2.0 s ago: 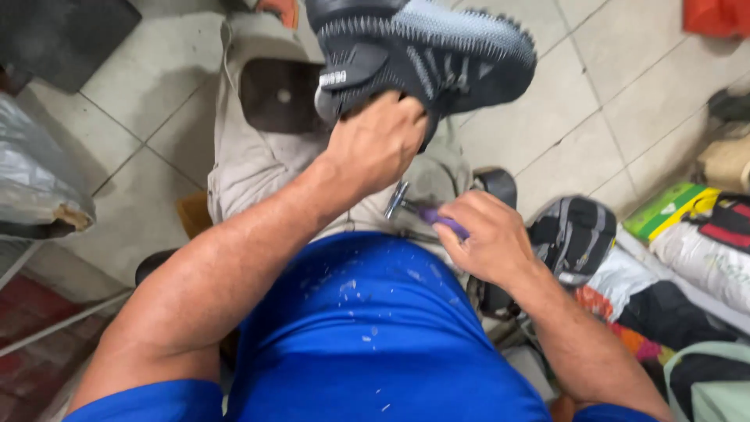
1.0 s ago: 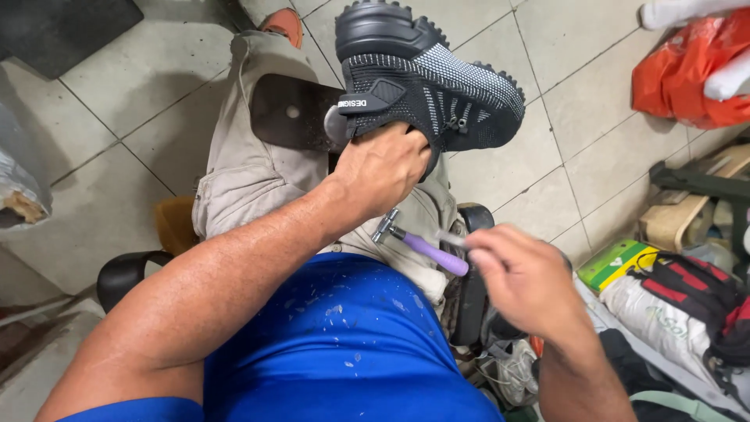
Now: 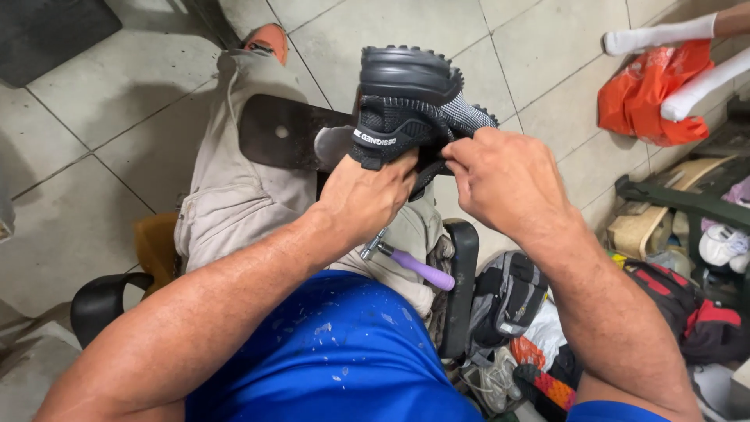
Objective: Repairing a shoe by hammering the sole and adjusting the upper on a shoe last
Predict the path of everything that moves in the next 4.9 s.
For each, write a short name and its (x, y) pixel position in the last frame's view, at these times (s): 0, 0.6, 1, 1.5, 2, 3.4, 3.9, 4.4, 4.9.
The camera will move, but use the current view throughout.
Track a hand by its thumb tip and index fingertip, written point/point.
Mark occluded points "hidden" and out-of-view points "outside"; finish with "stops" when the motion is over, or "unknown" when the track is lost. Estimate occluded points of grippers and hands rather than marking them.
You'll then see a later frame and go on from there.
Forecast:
black knit sneaker: (416, 111) (421, 108) (419, 105) (414, 100) (419, 108) (422, 97) (415, 101) (417, 100) (420, 106)
left hand: (403, 184)/(411, 175) (409, 176)/(424, 161) (412, 172)/(420, 165) (414, 171)/(413, 171) (414, 172)/(416, 171) (419, 189)/(414, 189) (422, 155)/(424, 162) (425, 158)/(427, 164) (425, 165)/(419, 165)
right hand: (454, 162)/(456, 159) (459, 150)/(453, 146) (455, 153)/(449, 147) (454, 147)/(451, 151) (454, 155)/(450, 150) (441, 162)/(448, 163) (442, 159)/(449, 159) (442, 160)/(444, 154) (397, 272)/(410, 254)

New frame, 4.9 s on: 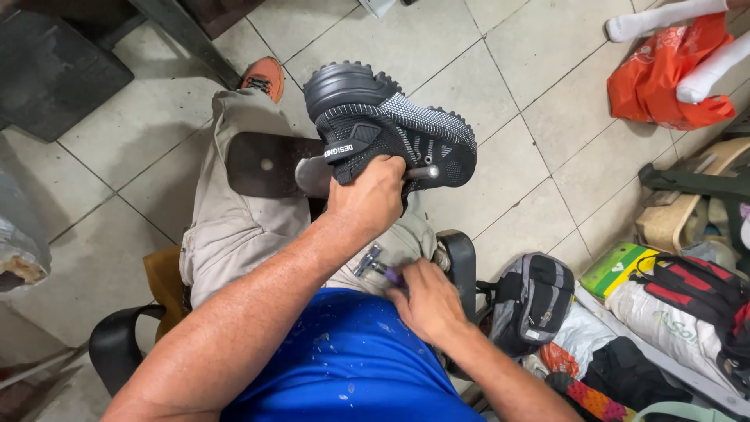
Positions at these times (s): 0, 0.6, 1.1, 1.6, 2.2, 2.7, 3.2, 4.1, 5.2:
black knit sneaker: (390, 127) (391, 124) (391, 127) (389, 125) (383, 120) (393, 130) (387, 126) (387, 149) (400, 150)
small hammer with purple handle: (393, 274) (498, 215) (532, 211) (533, 202) (491, 198) (397, 277) stops
metal punch rod: (422, 172) (420, 169) (421, 172) (418, 172) (418, 166) (420, 171) (418, 196) hidden hidden
left hand: (402, 183)/(396, 184) (401, 181)/(394, 183) (402, 179)/(396, 181) (398, 179)/(395, 182) (396, 177)/(395, 176) (385, 190)/(397, 182) (383, 192)/(394, 182) (376, 207)/(375, 215) (382, 213)/(379, 214)
right hand: (389, 290)/(402, 271) (515, 242)/(504, 210) (526, 228)/(533, 192) (518, 221)/(516, 202) (508, 220)/(516, 187) (400, 285)/(414, 257) (442, 203)/(444, 194) (375, 16)/(385, 13) (439, 211)/(449, 200)

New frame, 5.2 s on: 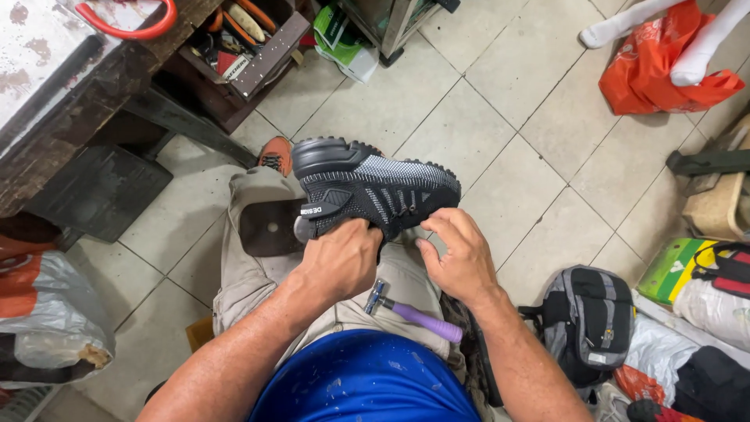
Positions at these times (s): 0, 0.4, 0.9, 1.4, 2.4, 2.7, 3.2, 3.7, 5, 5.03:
black knit sneaker: (375, 191) (371, 184) (370, 186) (384, 169) (440, 238) (439, 234) (438, 240) (440, 235) (374, 237) (375, 237)
small hammer with purple handle: (412, 314) (400, 305) (403, 312) (402, 312) (409, 314) stops
left hand: (369, 249)/(369, 251) (368, 241)/(367, 242) (370, 240)/(368, 241) (379, 191)/(368, 191) (426, 247)/(407, 239) (433, 238)/(416, 235) (432, 241)/(420, 229) (391, 245)/(391, 243) (372, 231)/(367, 212) (372, 231)/(367, 212)
right hand: (419, 237)/(425, 226) (403, 296)/(404, 285) (395, 319)/(400, 303) (404, 304)/(415, 279) (461, 262)/(441, 245) (467, 232)/(447, 230) (471, 231)/(451, 218) (471, 218)/(454, 218) (379, 214)/(385, 216) (380, 214)/(385, 217)

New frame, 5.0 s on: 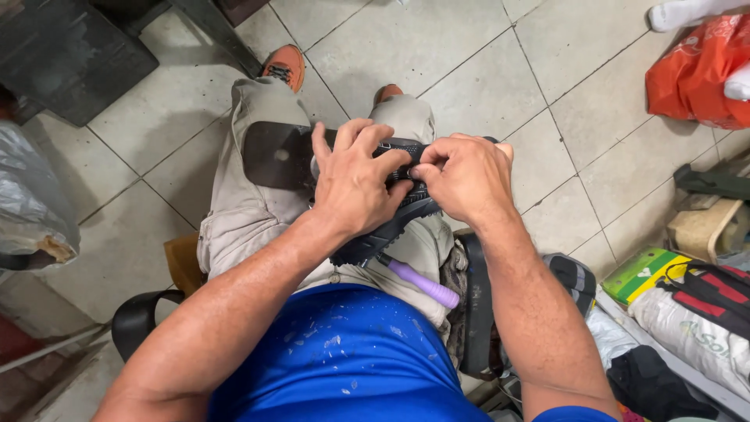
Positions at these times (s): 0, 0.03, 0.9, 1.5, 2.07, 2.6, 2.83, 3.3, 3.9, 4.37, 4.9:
black knit sneaker: (404, 193) (405, 193) (418, 190) (418, 190) (416, 191) (416, 191) (415, 189) (415, 187) (412, 194) (444, 188) (532, 242)
small hammer with purple handle: (408, 274) (408, 274) (453, 286) (448, 209) (453, 218) (455, 217) (454, 216) (450, 212) (415, 289) (422, 290) (422, 290)
left hand: (403, 186)/(403, 163) (403, 186)/(404, 163) (406, 188)/(403, 164) (401, 183)/(403, 159) (401, 188)/(402, 160) (400, 188)/(400, 160) (399, 188)/(401, 160) (399, 188)/(399, 158) (377, 201)/(357, 156) (407, 217)/(407, 175) (478, 245)/(477, 153)
right hand: (416, 168)/(422, 172) (418, 168)/(422, 173) (459, 307)/(450, 289) (458, 239)/(453, 208) (459, 245)/(459, 213) (456, 240)/(452, 208) (450, 240)/(444, 206) (451, 238)/(448, 207) (424, 295)/(437, 268) (501, 171)/(511, 144) (567, 264)/(637, 191)

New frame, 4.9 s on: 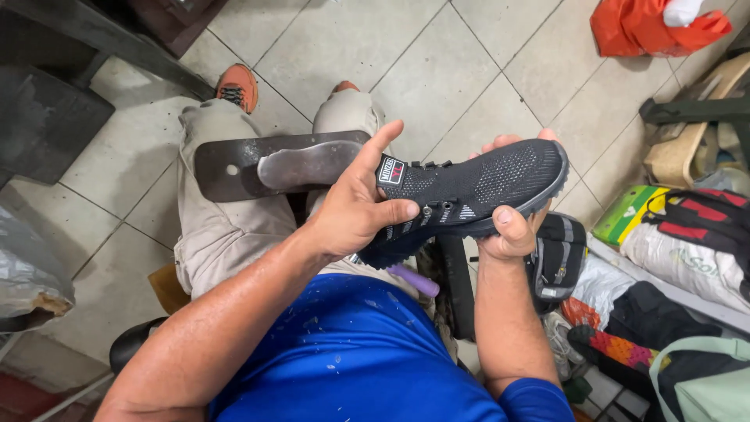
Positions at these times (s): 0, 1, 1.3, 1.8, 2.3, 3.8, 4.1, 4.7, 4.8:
black knit sneaker: (463, 197) (338, 168) (323, 166) (302, 174) (310, 167) hidden hidden (167, 211) (133, 212)
left hand: (415, 210)/(399, 127) (306, 184)/(279, 140) (292, 192)/(266, 133) (281, 190)/(263, 146) (292, 193)/(266, 153) unknown
right hand: (494, 209)/(547, 131) (385, 146)/(397, 72) (368, 139)/(377, 75) (341, 134)/(340, 78) (322, 163)/(367, 64) outside outside (344, 124)/(343, 114) (347, 148)/(353, 145)

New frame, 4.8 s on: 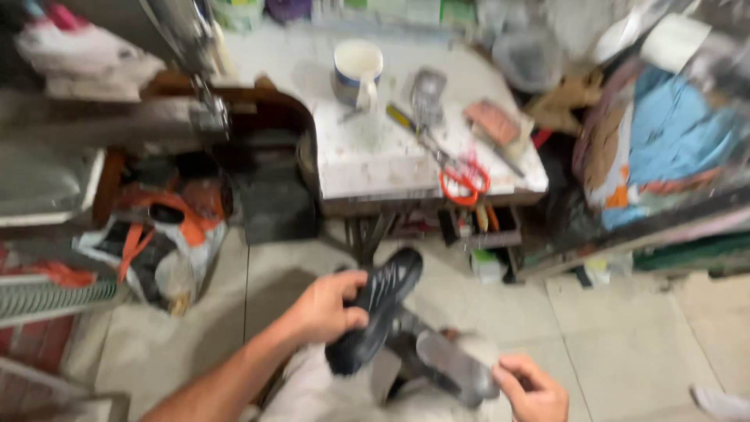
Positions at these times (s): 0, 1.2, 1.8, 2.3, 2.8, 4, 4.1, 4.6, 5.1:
black knit sneaker: (377, 307) (460, 353) (449, 356) (444, 349) (456, 344) (447, 341) (445, 343) (446, 342) (458, 342)
left hand: (360, 325)/(375, 292) (431, 372)/(424, 351) (438, 368)/(444, 357) (450, 369)/(446, 361) (472, 390)/(449, 381) (462, 398)/(444, 391) (466, 398)/(444, 395) (463, 399)/(441, 398) (470, 399)/(440, 391)
right hand: (497, 372)/(501, 373) (572, 407)/(555, 405) (484, 399)/(489, 397) (475, 386)/(481, 387) (471, 388)/(485, 387) (473, 389)/(489, 386) (473, 389)/(488, 387) (473, 386)/(488, 389) (486, 386)/(502, 400)

